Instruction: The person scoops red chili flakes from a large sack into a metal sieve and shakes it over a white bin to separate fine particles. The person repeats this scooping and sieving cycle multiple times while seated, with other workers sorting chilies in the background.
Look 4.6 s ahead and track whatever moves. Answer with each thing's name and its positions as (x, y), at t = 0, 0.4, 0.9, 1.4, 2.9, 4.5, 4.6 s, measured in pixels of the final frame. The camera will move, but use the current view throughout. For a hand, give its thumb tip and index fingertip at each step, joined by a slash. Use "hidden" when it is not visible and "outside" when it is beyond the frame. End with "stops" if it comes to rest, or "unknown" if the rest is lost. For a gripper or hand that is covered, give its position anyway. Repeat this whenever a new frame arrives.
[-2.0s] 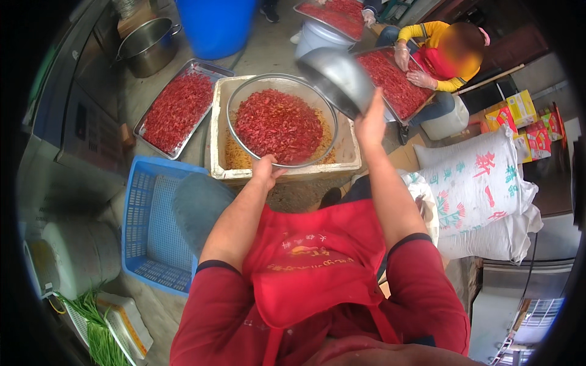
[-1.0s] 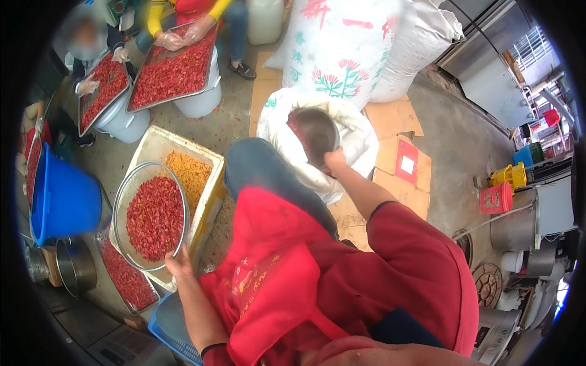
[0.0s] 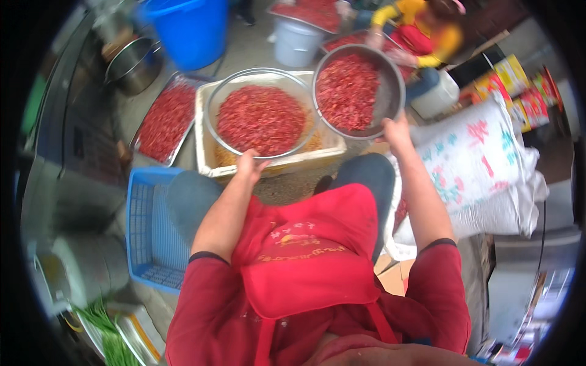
round metal mesh sieve: (262, 113) (260, 116) (262, 110) (268, 84) (260, 94) (268, 96) (261, 98)
stainless steel bowl: (359, 91) (278, 71) (432, 173) hidden hidden hidden hidden
left hand: (258, 153)/(256, 146) (258, 155)/(253, 145) (258, 151)/(256, 141) (234, 126)/(241, 120) (189, 93)/(208, 96) (200, 103)/(213, 106) (197, 108)/(212, 112)
right hand: (385, 121)/(395, 106) (325, 98)/(333, 64) (435, 196)/(432, 195) (395, 115)/(397, 107) (327, 76)/(314, 79) (329, 80)/(322, 83) (324, 83)/(320, 84)

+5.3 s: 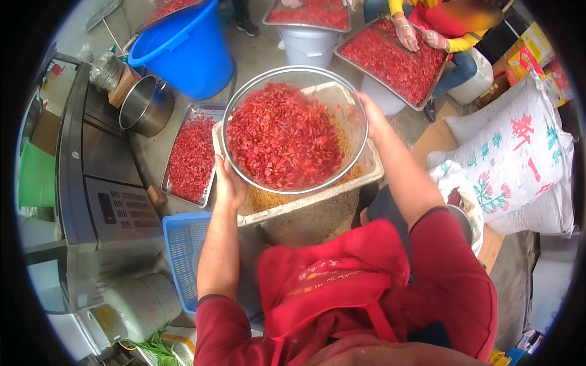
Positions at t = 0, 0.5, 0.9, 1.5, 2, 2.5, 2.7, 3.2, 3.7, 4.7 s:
round metal mesh sieve: (295, 130) (294, 129) (273, 138) (289, 133) (286, 136) (291, 123) (295, 128) (287, 133) (281, 132) (280, 133)
left hand: (215, 157)/(236, 145) (212, 155)/(237, 143) (196, 154)/(222, 145) (214, 154)/(235, 144) (211, 150)/(227, 141) (205, 145)/(226, 136) (211, 153)/(233, 139) (203, 151)/(225, 139) (196, 154)/(216, 141) (196, 150)/(217, 144)
right hand: (356, 95)/(349, 98) (358, 95)/(352, 100) (349, 100)/(338, 103) (351, 101)/(343, 105) (352, 97)/(342, 100) (359, 94)/(350, 97) (360, 93)/(351, 96) (356, 91)/(346, 97) (353, 94)/(343, 98) (350, 102)/(343, 106)

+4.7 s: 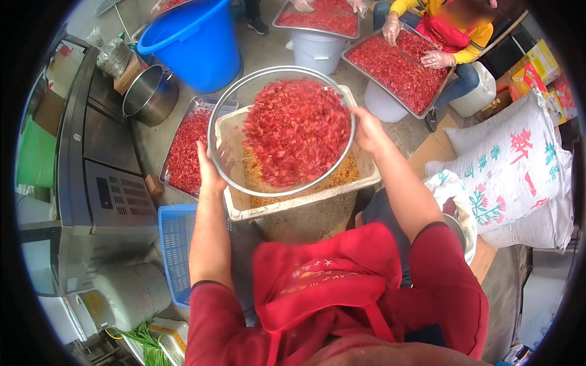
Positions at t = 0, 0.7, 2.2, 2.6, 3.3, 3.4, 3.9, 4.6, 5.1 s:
round metal mesh sieve: (281, 131) (300, 127) (277, 101) (295, 126) (284, 133) (295, 129) (294, 130) (292, 128) (285, 130)
left hand: (197, 142)/(218, 138) (210, 144)/(235, 138) (191, 147)/(197, 127) (201, 143)/(224, 133) (197, 146)/(225, 135) (201, 144)/(231, 138) (202, 145)/(229, 139) (206, 146)/(232, 138) (205, 143)/(227, 134)
right hand: (352, 105)/(344, 108) (362, 103)/(356, 106) (373, 87)/(360, 85) (357, 100)/(350, 104) (355, 98)/(346, 102) (361, 102)/(354, 104) (359, 100)/(352, 103) stops

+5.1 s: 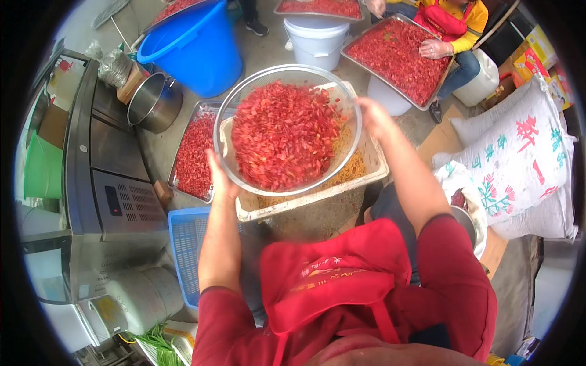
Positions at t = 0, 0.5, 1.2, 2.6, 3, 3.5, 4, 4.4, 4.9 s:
round metal mesh sieve: (287, 130) (277, 111) (303, 120) (308, 120) (280, 134) (283, 130) (290, 131) (301, 127) (283, 120)
left hand: (209, 147)/(231, 137) (195, 151)/(206, 136) (214, 148)/(242, 134) (216, 148)/(241, 138) (200, 150)/(221, 143) (199, 147)/(221, 138) (204, 149)/(226, 141) (217, 151)/(240, 141) (203, 149)/(216, 137)
right hand: (359, 94)/(351, 98) (363, 87)/(352, 87) (364, 86)/(354, 90) (373, 85)/(366, 89) (356, 98)/(347, 101) (353, 101)/(344, 105) (356, 104)/(348, 107) (362, 99)/(354, 101) (360, 89)/(351, 96)

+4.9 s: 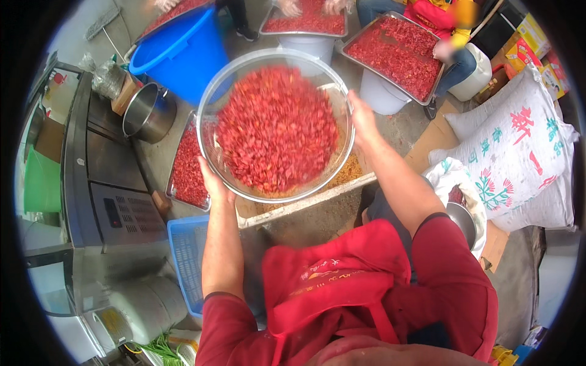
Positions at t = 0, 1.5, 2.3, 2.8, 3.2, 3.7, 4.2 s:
round metal mesh sieve: (276, 125) (280, 138) (271, 144) (275, 118) (283, 135) (273, 135) (163, 229)
left hand: (198, 158)/(211, 145) (205, 155)/(223, 147) (195, 161)/(215, 153) (199, 156)/(207, 143) (208, 158)/(226, 148) (200, 155)/(212, 148) (124, 300)/(117, 262)
right hand: (352, 90)/(343, 98) (346, 103)/(338, 105) (337, 108)/(330, 113) (357, 89)/(346, 90) (348, 100)/(338, 102) (342, 97)/(335, 101) (214, 97)/(203, 111)

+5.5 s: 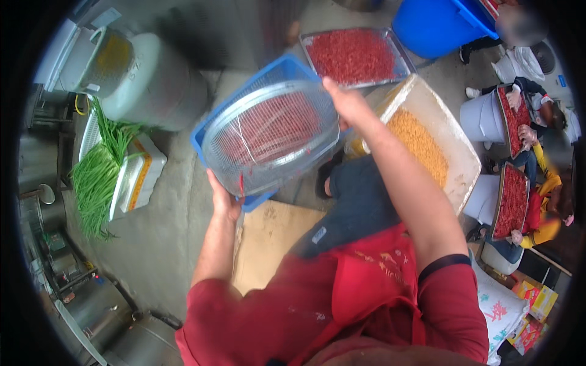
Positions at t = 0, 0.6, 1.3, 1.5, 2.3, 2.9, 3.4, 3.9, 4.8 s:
round metal mesh sieve: (271, 137) (340, 112) (459, 166) (444, 148) (434, 135) (437, 121) (432, 128) (429, 121) (431, 122)
stainless steel bowl: (425, 309) (425, 309) (425, 309) (417, 302) (421, 294) (427, 286) (424, 286) (422, 289) (431, 310)
left hand: (207, 168)/(229, 164) (193, 102)/(225, 89) (426, 168)/(422, 157) (414, 151)/(407, 149) (400, 147)/(396, 147) (406, 131)/(401, 133) (400, 137)/(398, 136) (394, 131)/(396, 132) (398, 137)/(398, 137)
right hand: (327, 78)/(330, 102) (458, 102)/(443, 86) (397, 321)/(391, 317) (402, 306)/(394, 299) (395, 304)/(401, 311) (409, 279)/(410, 278) (405, 291)/(404, 289) (400, 295)/(399, 291) (407, 320)/(408, 315)

